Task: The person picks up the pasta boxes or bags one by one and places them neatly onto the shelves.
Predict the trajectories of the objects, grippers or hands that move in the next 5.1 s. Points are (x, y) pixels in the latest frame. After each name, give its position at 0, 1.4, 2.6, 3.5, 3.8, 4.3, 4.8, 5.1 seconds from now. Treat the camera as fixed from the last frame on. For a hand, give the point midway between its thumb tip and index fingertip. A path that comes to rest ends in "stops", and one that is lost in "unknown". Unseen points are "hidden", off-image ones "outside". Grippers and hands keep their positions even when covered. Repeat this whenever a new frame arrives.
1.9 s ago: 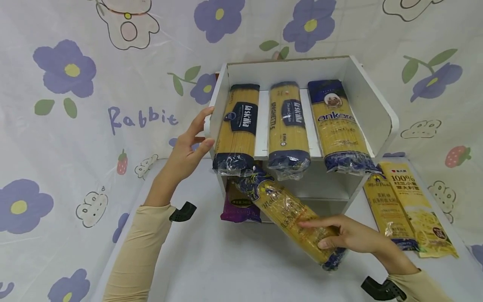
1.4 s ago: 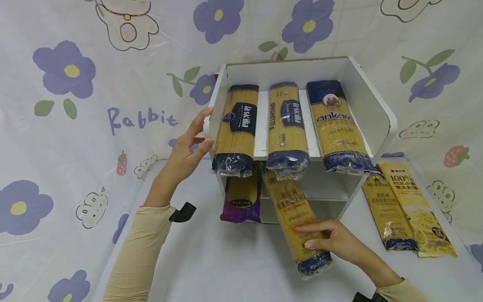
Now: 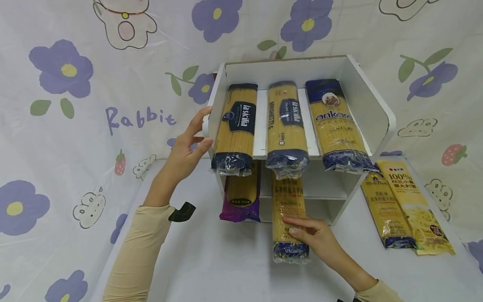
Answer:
narrow clear spaghetti bag with blue ends: (289, 201) (286, 194) (285, 189) stops
right hand: (287, 217) (294, 217) (281, 229) (351, 204) (387, 185) (375, 200) (370, 200) (368, 199)

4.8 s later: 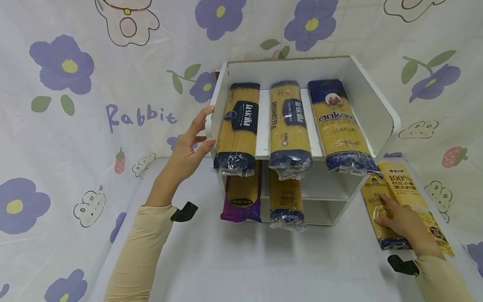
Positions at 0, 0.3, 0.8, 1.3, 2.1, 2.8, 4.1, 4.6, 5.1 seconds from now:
wide blue and yellow Moli Pasta bag: (382, 203) (381, 202) (381, 202) (381, 203) (377, 203) (392, 187) (431, 141) (415, 153) (329, 187)
right hand: (370, 201) (369, 200) (366, 199) (367, 198) (367, 208) (377, 198) (393, 184) (383, 204) (349, 219)

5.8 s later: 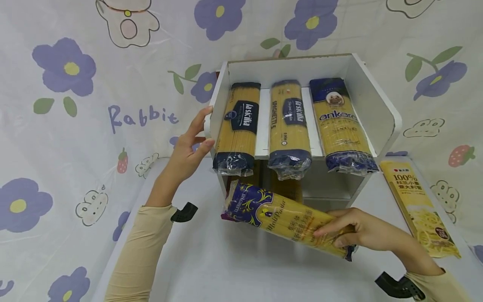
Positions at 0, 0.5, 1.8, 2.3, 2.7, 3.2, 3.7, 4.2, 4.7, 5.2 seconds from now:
wide blue and yellow Moli Pasta bag: (291, 221) (302, 212) (340, 197) (337, 200) (336, 200) (336, 199) (336, 197) (335, 194) (333, 189) (335, 189)
right hand: (319, 230) (322, 225) (334, 211) (332, 214) (335, 218) (336, 219) (345, 229) (340, 243) (334, 230) (339, 234)

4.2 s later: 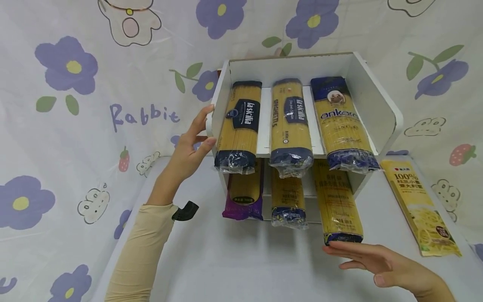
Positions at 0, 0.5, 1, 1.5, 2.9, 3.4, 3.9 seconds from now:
yellow 100% durum pasta bag: (419, 204) (419, 204) (419, 204) (419, 204) (414, 204) (412, 204) (409, 205)
right hand: (341, 242) (335, 228) (340, 232) (418, 181) (407, 204) (404, 204) (400, 210)

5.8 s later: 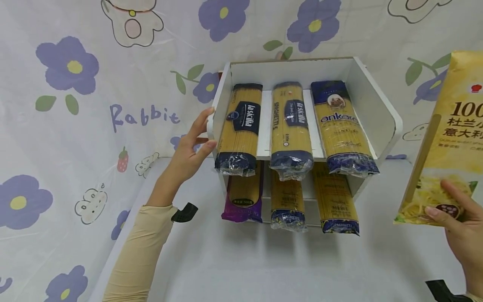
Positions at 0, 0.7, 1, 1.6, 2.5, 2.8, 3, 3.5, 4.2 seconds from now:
yellow 100% durum pasta bag: (455, 143) (413, 157) (358, 179) (299, 230) (294, 256) (296, 248) (299, 242) (317, 236) (322, 238)
right hand: (420, 189) (395, 210) (378, 222) (342, 246) (324, 258) (322, 254) (321, 251) (321, 243) (321, 248)

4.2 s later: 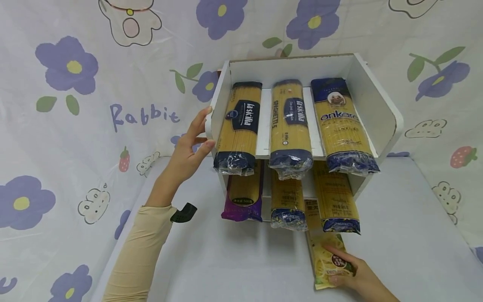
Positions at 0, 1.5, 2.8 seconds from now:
yellow 100% durum pasta bag: (323, 237) (316, 223) (315, 219)
right hand: (322, 247) (313, 263) unknown

